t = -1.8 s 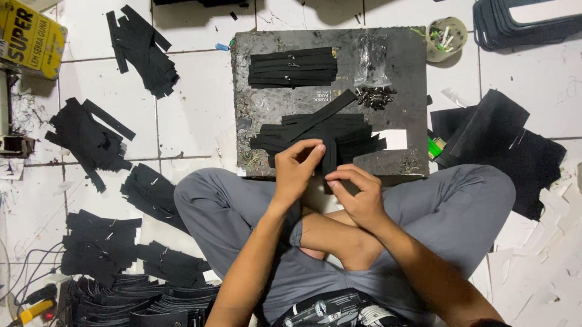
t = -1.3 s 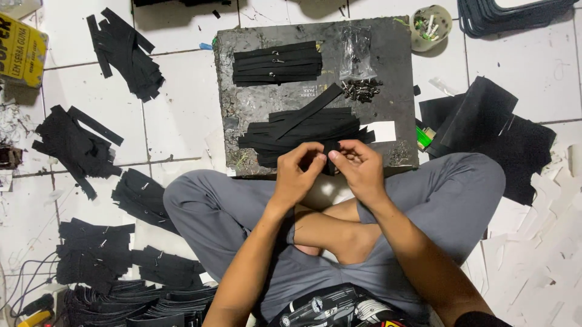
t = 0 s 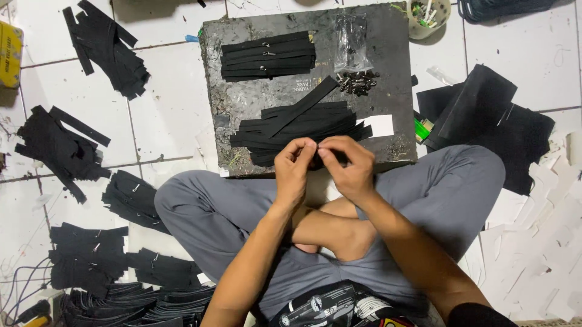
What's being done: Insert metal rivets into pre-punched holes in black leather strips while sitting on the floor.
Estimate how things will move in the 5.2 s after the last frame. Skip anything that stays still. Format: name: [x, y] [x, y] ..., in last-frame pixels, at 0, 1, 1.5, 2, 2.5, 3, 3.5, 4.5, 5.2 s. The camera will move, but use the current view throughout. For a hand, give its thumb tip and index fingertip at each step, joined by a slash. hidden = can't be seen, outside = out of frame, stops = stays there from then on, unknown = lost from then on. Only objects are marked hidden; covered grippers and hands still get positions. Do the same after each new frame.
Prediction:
black zipper strip: [316, 156] [322, 154] [321, 156] [323, 155] [332, 156] [326, 156] [312, 140] [316, 154] [315, 149]
small metal slider: hidden hidden hidden hidden hidden [359, 106] [324, 129] [319, 142] [318, 135]
left hand: [311, 146]/[316, 147] [321, 148]/[322, 147] [322, 149]/[322, 147] [321, 147]/[322, 147] [330, 153]/[331, 154] [319, 149]/[320, 151] [303, 134]/[302, 123] [313, 139]/[317, 136] [311, 140]/[303, 118]
right hand: [321, 148]/[320, 146] [357, 98]/[359, 86] [356, 97]/[362, 88] [356, 97]/[357, 85] [362, 95]/[358, 84] [362, 110]/[360, 101] [328, 128]/[327, 123] [326, 142]/[321, 137] [326, 139]/[322, 136]

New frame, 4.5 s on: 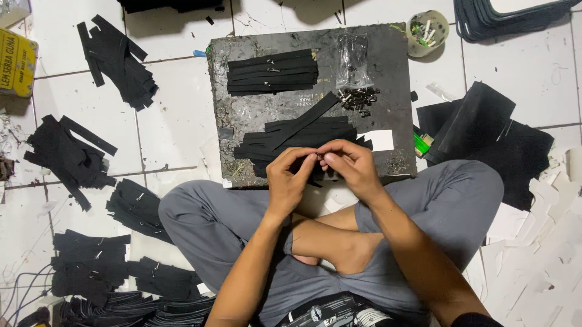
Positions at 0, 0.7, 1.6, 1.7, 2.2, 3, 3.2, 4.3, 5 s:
left hand: [313, 155]/[317, 152] [311, 155]/[304, 135] [317, 161]/[312, 146] [317, 163]/[311, 145] [314, 162]/[310, 143] [318, 163]/[316, 145] [320, 160]/[320, 151] [315, 161]/[316, 161] [321, 166]/[322, 163]
right hand: [326, 157]/[321, 152] [326, 154]/[322, 151] [329, 149]/[327, 144] [327, 150]/[328, 141] [324, 155]/[326, 148] [326, 161]/[325, 151] [326, 158]/[326, 149] [325, 158]/[320, 156] [327, 158]/[326, 153]

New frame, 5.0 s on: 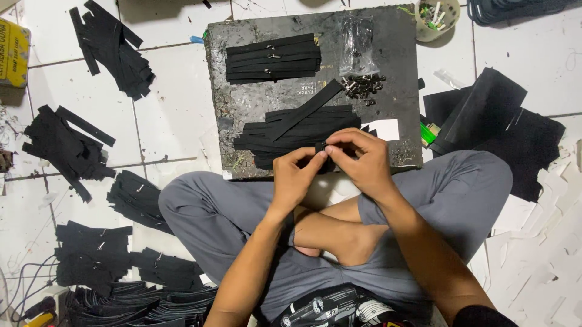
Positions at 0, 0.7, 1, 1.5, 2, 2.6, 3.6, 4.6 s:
black zipper strip: [323, 156] [324, 158] [324, 159] [323, 157] [323, 158] [323, 156] [310, 149] [311, 148]
left hand: [323, 156]/[324, 154] [324, 156]/[328, 154] [325, 156]/[328, 156] [322, 154]/[325, 153] [324, 153]/[326, 154] [322, 150]/[326, 151] [293, 140]/[295, 139] [292, 141]/[289, 149]
right hand: [329, 148]/[328, 143] [326, 149]/[327, 145] [326, 152]/[327, 147] [323, 153]/[323, 144] [326, 150]/[325, 145] [325, 148]/[325, 144] [321, 161]/[319, 156] [321, 156]/[320, 154]

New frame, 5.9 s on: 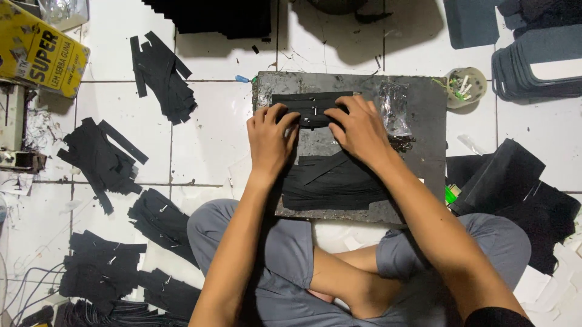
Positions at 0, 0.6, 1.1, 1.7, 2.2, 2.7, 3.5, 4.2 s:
black zipper strip: [311, 120] [316, 138] stops
black zipper strip: [320, 172] [324, 181] [346, 215] [354, 245] [358, 232] [351, 234] [369, 239] [365, 231]
small metal slider: [306, 120] [311, 134] stops
small metal slider: hidden hidden hidden hidden hidden hidden [402, 183] [383, 209]
left hand: [298, 126]/[299, 115] [299, 160]/[304, 155] [335, 205]/[335, 214] [367, 229]/[365, 238] [354, 221]/[355, 220] [347, 220]/[352, 225] [365, 229]/[367, 231] [359, 221]/[362, 223]
right hand: [332, 122]/[330, 111] [341, 171]/[334, 160] [358, 201]/[359, 201] [363, 224]/[362, 214] [361, 224]/[362, 214] [357, 228]/[357, 222] [404, 191]/[405, 184] [389, 209]/[389, 204]

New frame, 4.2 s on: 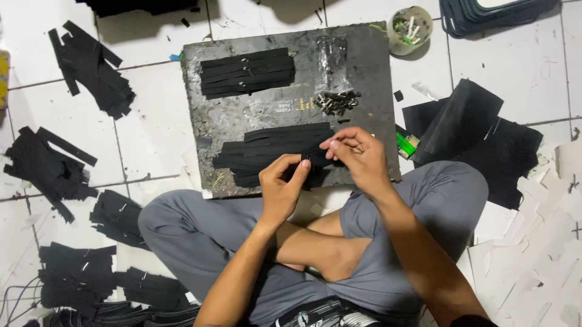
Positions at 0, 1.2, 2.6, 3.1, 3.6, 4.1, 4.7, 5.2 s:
small metal slider: [328, 145] [305, 160] [306, 158] [306, 158] [302, 163] [303, 163] [305, 159] [304, 158]
left hand: [304, 161]/[307, 163] [298, 165]/[294, 171] [297, 165]/[298, 165] [297, 165]/[299, 163] [295, 164]/[295, 165] [296, 164]/[296, 167] [302, 166]/[301, 161] [305, 169]/[307, 167]
right hand: [334, 144]/[335, 140] [311, 158]/[318, 162] [308, 161]/[308, 153] [309, 160]/[310, 155] [306, 165]/[305, 160] [308, 163]/[306, 160] [312, 161]/[308, 158] [308, 164]/[306, 157]

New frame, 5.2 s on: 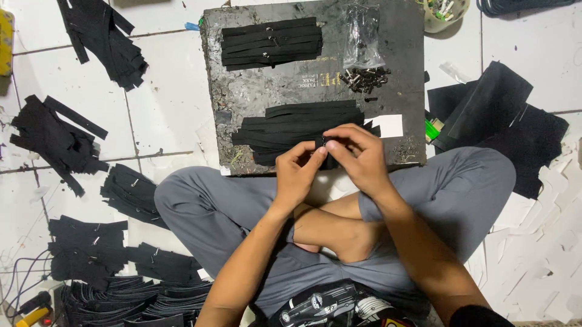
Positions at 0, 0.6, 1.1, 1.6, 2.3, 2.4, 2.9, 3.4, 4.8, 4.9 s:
black zipper strip: [324, 150] [324, 154] [324, 153] [324, 151] [311, 149] [311, 149] [311, 147] [314, 146] [295, 138] [296, 129]
small metal slider: [325, 139] [325, 142] hidden hidden hidden [311, 144] hidden hidden [302, 141] [300, 133]
left hand: [323, 151]/[325, 148] [325, 151]/[327, 154] [324, 152]/[326, 151] [323, 149]/[324, 149] [299, 137]/[301, 137] [295, 135]/[297, 135] [305, 138]/[305, 139] [296, 138]/[301, 141] [256, 126]/[262, 132] [256, 124]/[258, 128]
right hand: [328, 145]/[327, 138] [327, 148]/[326, 144] [325, 146]/[325, 142] [325, 145]/[324, 141] [316, 161]/[317, 156] [317, 158]/[315, 144] [316, 152]/[317, 150] [313, 154]/[313, 154] [331, 149]/[322, 132] [339, 140]/[334, 123]

